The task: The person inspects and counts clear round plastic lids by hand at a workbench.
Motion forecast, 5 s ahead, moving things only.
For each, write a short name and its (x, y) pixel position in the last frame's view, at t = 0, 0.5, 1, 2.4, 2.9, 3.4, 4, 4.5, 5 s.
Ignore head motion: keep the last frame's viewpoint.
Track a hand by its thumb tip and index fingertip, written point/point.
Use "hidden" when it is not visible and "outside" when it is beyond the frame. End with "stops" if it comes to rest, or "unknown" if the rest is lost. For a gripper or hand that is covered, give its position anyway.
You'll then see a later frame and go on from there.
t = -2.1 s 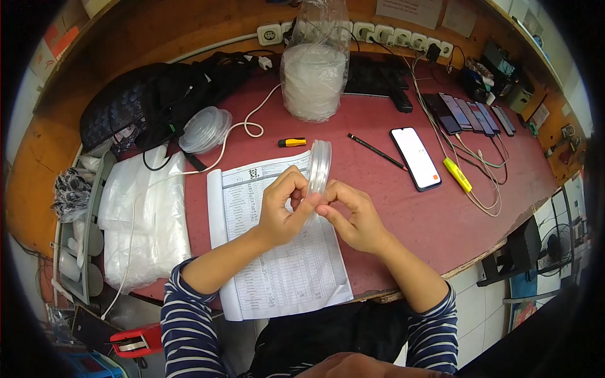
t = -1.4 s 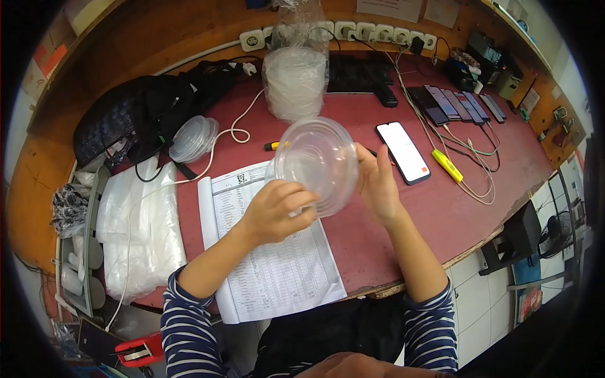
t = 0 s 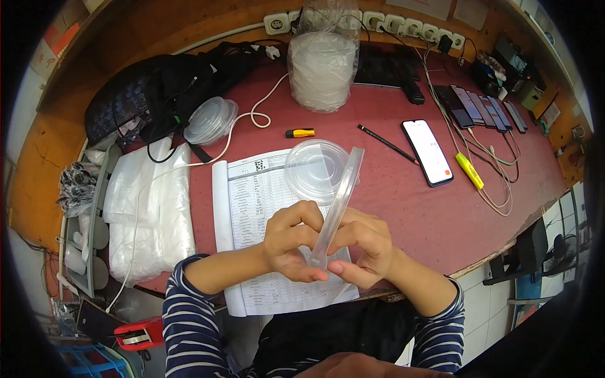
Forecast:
clear round plastic lid: (338, 206) (337, 205) (335, 204) (216, 115) stops
clear round plastic lid: (318, 171) (318, 171) (318, 171) (320, 174) (324, 192) (335, 186) (350, 180) (358, 181) (358, 210)
clear round plastic lid: (318, 174) (318, 174) (318, 174) (318, 175) (313, 189) (322, 185) (339, 176) (302, 187) (284, 186)
left hand: (329, 282)/(322, 249) (327, 273)/(322, 248) (332, 272)/(322, 247) (273, 153)/(263, 118) (318, 169)/(294, 127) (311, 234)/(322, 169) (326, 214)/(318, 205) (296, 176)/(287, 175) (340, 260)/(336, 244)
right hand: (326, 263)/(332, 251) (327, 261)/(332, 250) (325, 262)/(332, 251) (335, 193)/(355, 151) (326, 212)/(338, 161) (318, 244)/(331, 235) (335, 213)/(330, 212) (357, 195)/(360, 205) (334, 270)/(345, 256)

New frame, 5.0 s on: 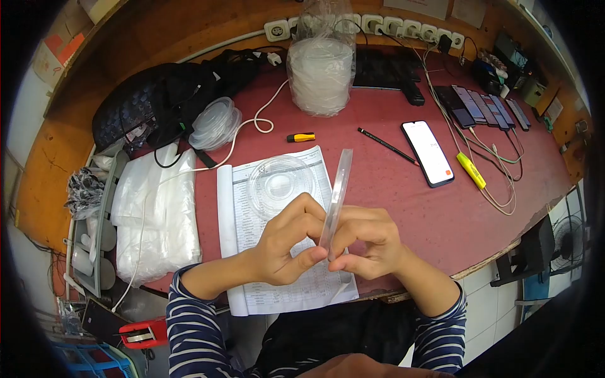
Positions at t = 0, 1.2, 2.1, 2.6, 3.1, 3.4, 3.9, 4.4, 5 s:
clear round plastic lid: (336, 205) (189, 98) (215, 119) (211, 124) (211, 124) (211, 124) (211, 124) (211, 124) hidden
clear round plastic lid: (283, 187) (283, 187) (283, 187) (288, 186) (307, 211) (311, 228) (311, 226) (311, 224) (243, 134)
left hand: (331, 257)/(328, 242) (215, 125)/(211, 123) (217, 131)/(214, 118) (304, 215)/(302, 151) (316, 228)/(298, 159) (318, 255)/(309, 173) (316, 256)/(309, 175) (320, 256)/(307, 171) (287, 157)/(229, 100)
right hand: (326, 267)/(337, 254) (315, 217)/(317, 213) (315, 219)/(315, 211) (325, 208)/(331, 200) (307, 267)/(316, 254) (306, 298)/(317, 278) (312, 285)/(319, 279) (312, 286)/(322, 278) (309, 243)/(318, 235)

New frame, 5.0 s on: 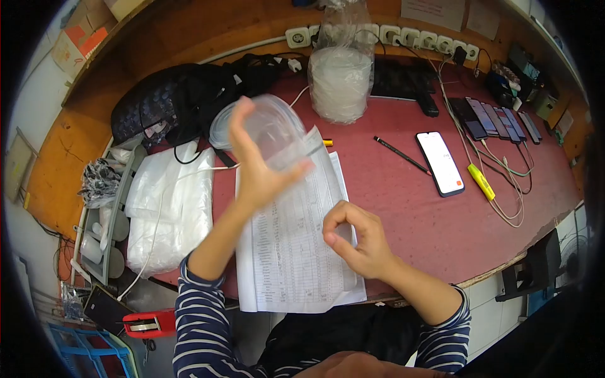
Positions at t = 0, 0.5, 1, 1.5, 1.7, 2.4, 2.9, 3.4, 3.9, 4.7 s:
clear round plastic lid: (268, 135) (234, 121) (234, 121) (234, 121) (234, 121) (234, 121) (234, 121) hidden hidden hidden
loose pile of clear lids: (230, 128) (230, 128) (230, 128) (230, 128) (230, 128) (230, 128) (230, 128) (236, 127) (239, 109) (152, 122)
clear plastic bag of lids: (340, 77) (340, 77) (358, 75) (346, 80) (353, 80) (355, 81) (353, 83) (355, 79) stops
thick stack of clear lids: hidden hidden hidden hidden hidden (346, 72) (365, 51) outside (400, 189) (400, 177)
left hand: (307, 159)/(255, 103) (282, 102)/(266, 77) (370, 49)/(365, 41) (356, 97)/(294, 69) (355, 111)/(301, 77) (349, 111)/(306, 77) (334, 101)/(305, 74) (244, 152)/(245, 118) (243, 115)/(239, 97) (134, 137)/(119, 121)
right hand: (324, 241)/(333, 234) (323, 225)/(325, 214) (411, 22)/(397, 3) (354, 57)/(355, 54) (351, 79)/(355, 72) (356, 82)/(353, 76) (376, 24)/(375, 31) outside (445, 181)/(421, 171) (434, 168)/(431, 171)

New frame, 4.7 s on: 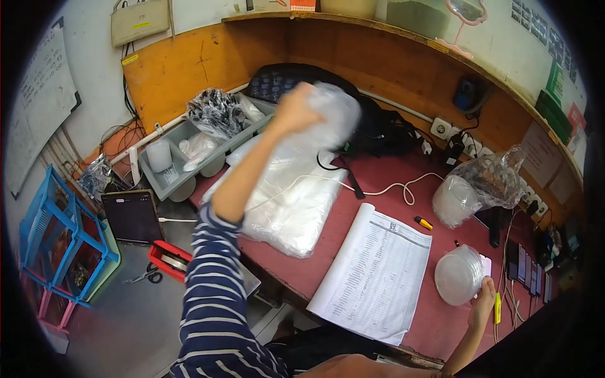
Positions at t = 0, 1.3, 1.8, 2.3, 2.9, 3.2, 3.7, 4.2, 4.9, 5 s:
loose pile of clear lids: (326, 117) (290, 142) (243, 103) (229, 113) (230, 112) (231, 106) (227, 112) (232, 121) stops
bundle of wrapped black utensils: (216, 112) (216, 112) (207, 107) (203, 104) (204, 104) (207, 104) (207, 101) (208, 108) stops
left hand: (321, 121)/(311, 94) (256, 153)/(260, 132) (223, 130)/(222, 123) (211, 118)/(213, 112) (233, 97)/(234, 98) (230, 97)/(236, 100) (234, 90)/(237, 93) (242, 112)/(236, 107) (347, 152)/(354, 140) (381, 195)/(392, 179)
right hand: (485, 280)/(482, 281) (291, 139)/(312, 125) (246, 99)/(267, 86) (222, 111)/(243, 95) (220, 117)/(247, 98) (222, 119)/(245, 96) (228, 126)/(236, 103) (231, 135)/(245, 117) (456, 243)/(465, 229) (449, 269)/(463, 243)

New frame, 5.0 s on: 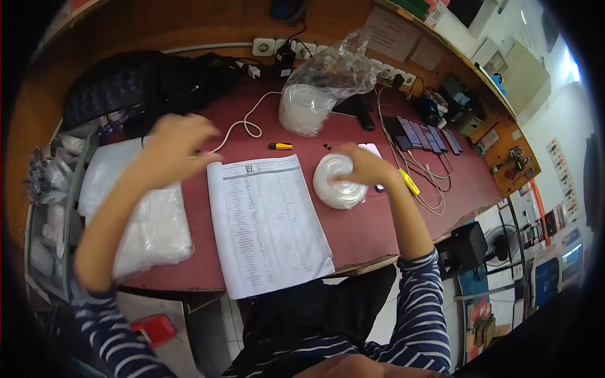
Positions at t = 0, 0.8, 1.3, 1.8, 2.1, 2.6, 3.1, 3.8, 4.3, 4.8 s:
thick stack of clear lids: (340, 181) (335, 141) (312, 172) (323, 180) (339, 154) stops
clear round plastic lid: hidden hidden hidden hidden hidden (349, 212) (342, 210) (352, 174) (351, 168) (350, 144)
clear round plastic lid: hidden hidden hidden hidden hidden (334, 228) (329, 226) (335, 183) (336, 174) (335, 189)
left hand: (208, 158)/(211, 133) (341, 163)/(342, 141) (328, 184)/(317, 150) (333, 179)/(320, 169) (322, 165)/(301, 137) (341, 224)/(347, 192) (339, 235)/(346, 204) (333, 186)/(323, 186) (334, 194)/(326, 193) (311, 172)/(306, 174)
right hand: (332, 182)/(333, 148) (353, 151)/(369, 131) (345, 170)/(343, 177) (362, 177)/(361, 189) (378, 180)/(371, 188) (345, 226)/(340, 232) (334, 236)/(337, 235) (329, 210)/(334, 208) (341, 186)/(340, 188) (348, 173)/(348, 179)

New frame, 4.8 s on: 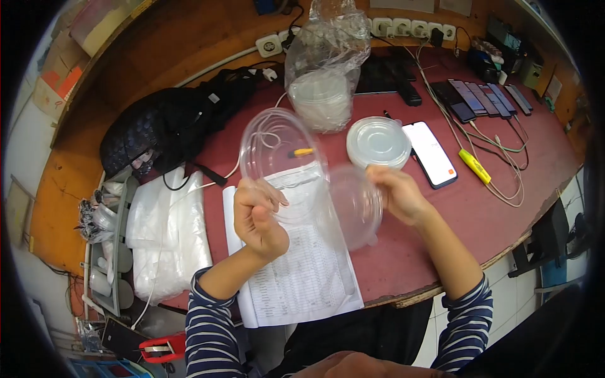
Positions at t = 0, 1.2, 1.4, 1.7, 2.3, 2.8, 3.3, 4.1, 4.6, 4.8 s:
clear round plastic lid: (284, 165) (215, 166) (216, 182) stops
clear round plastic lid: (348, 207) (313, 265) (315, 263) (337, 249) (328, 214) (332, 225) stops
left hand: (262, 209)/(274, 206) (252, 174)/(240, 169) (269, 187)/(253, 175) (344, 262)/(344, 201) (337, 267)/(312, 168) (340, 281)/(328, 191) (340, 283)/(331, 195) (340, 280)/(331, 197) stops
right hand: (370, 179)/(371, 187) (329, 235)/(337, 210) (329, 252)/(335, 217) (346, 229)/(355, 212) (350, 227)/(342, 226) (348, 260)/(347, 243) (346, 270)/(348, 252) (345, 263)/(348, 253) (347, 259)/(349, 252) (346, 258)/(350, 251)

